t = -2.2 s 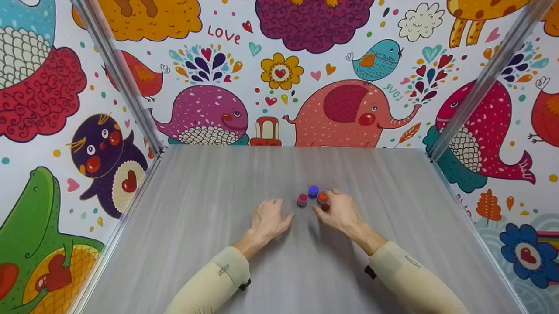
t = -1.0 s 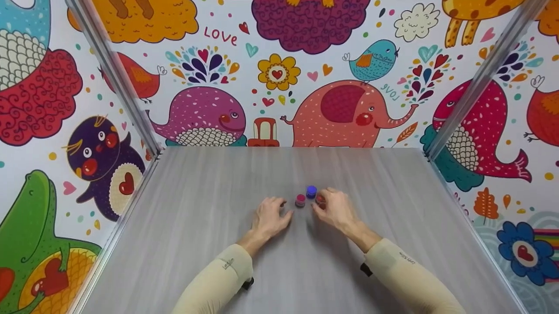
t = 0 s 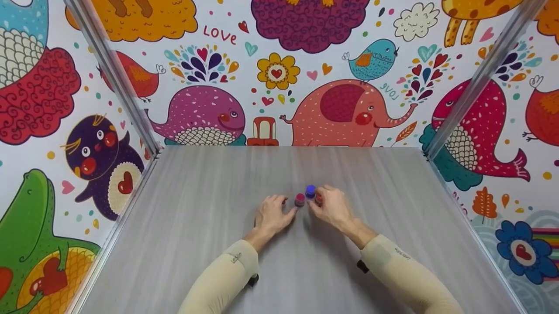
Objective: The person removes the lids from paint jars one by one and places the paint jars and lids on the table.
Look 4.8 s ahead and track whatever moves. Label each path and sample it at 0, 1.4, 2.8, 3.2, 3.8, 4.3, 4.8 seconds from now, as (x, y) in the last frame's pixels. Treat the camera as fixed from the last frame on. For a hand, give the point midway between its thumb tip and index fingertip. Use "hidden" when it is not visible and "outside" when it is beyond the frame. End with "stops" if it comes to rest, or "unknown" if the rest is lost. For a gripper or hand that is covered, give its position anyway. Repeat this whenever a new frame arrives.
left hand: (292, 209) (294, 207) (299, 206) (299, 205) (299, 203) (298, 205) (302, 202)
right hand: (311, 203) (306, 200) (304, 200) (304, 200) (304, 200) (301, 197) (301, 196)

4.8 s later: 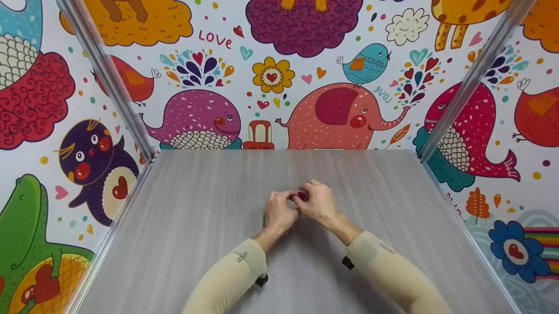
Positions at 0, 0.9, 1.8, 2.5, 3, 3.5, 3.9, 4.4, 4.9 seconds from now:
magenta paint jar: (296, 200) (292, 200) (289, 204) (288, 204) stops
magenta paint jar lid: (300, 195) (297, 197) (293, 200) (291, 201) (290, 203) stops
right hand: (297, 198) (294, 201) (290, 204) (289, 207) (285, 208) stops

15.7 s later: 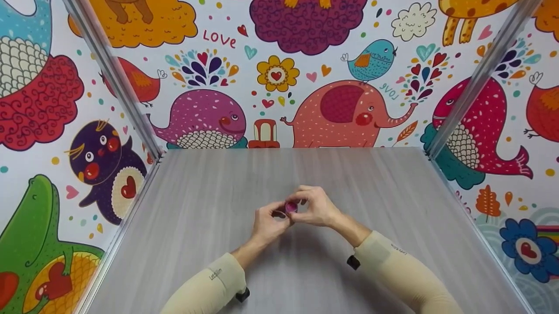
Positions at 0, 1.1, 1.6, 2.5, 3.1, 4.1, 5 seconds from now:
magenta paint jar: (287, 209) (286, 208) (281, 207) (275, 206) (269, 204) (262, 204) (258, 207)
magenta paint jar lid: (291, 208) (291, 206) (291, 205) (290, 208) (288, 214) (284, 221) (276, 226)
left hand: (293, 215) (293, 215) (287, 212) (281, 210) (275, 209) (266, 209) (261, 213)
right hand: (286, 213) (286, 211) (286, 210) (285, 214) (283, 219) (279, 227) (272, 232)

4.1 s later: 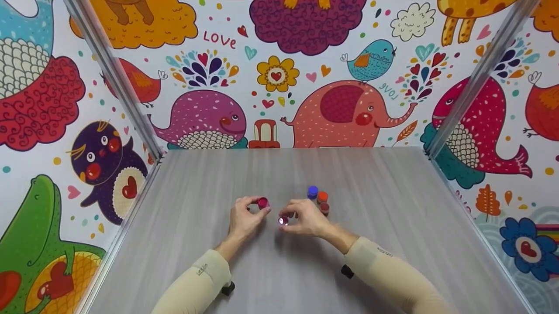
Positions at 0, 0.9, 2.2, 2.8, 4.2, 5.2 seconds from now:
magenta paint jar lid: (284, 221) (276, 226) (268, 236) stops
right hand: (279, 226) (272, 232) (265, 243) (265, 243) (269, 228) (283, 218)

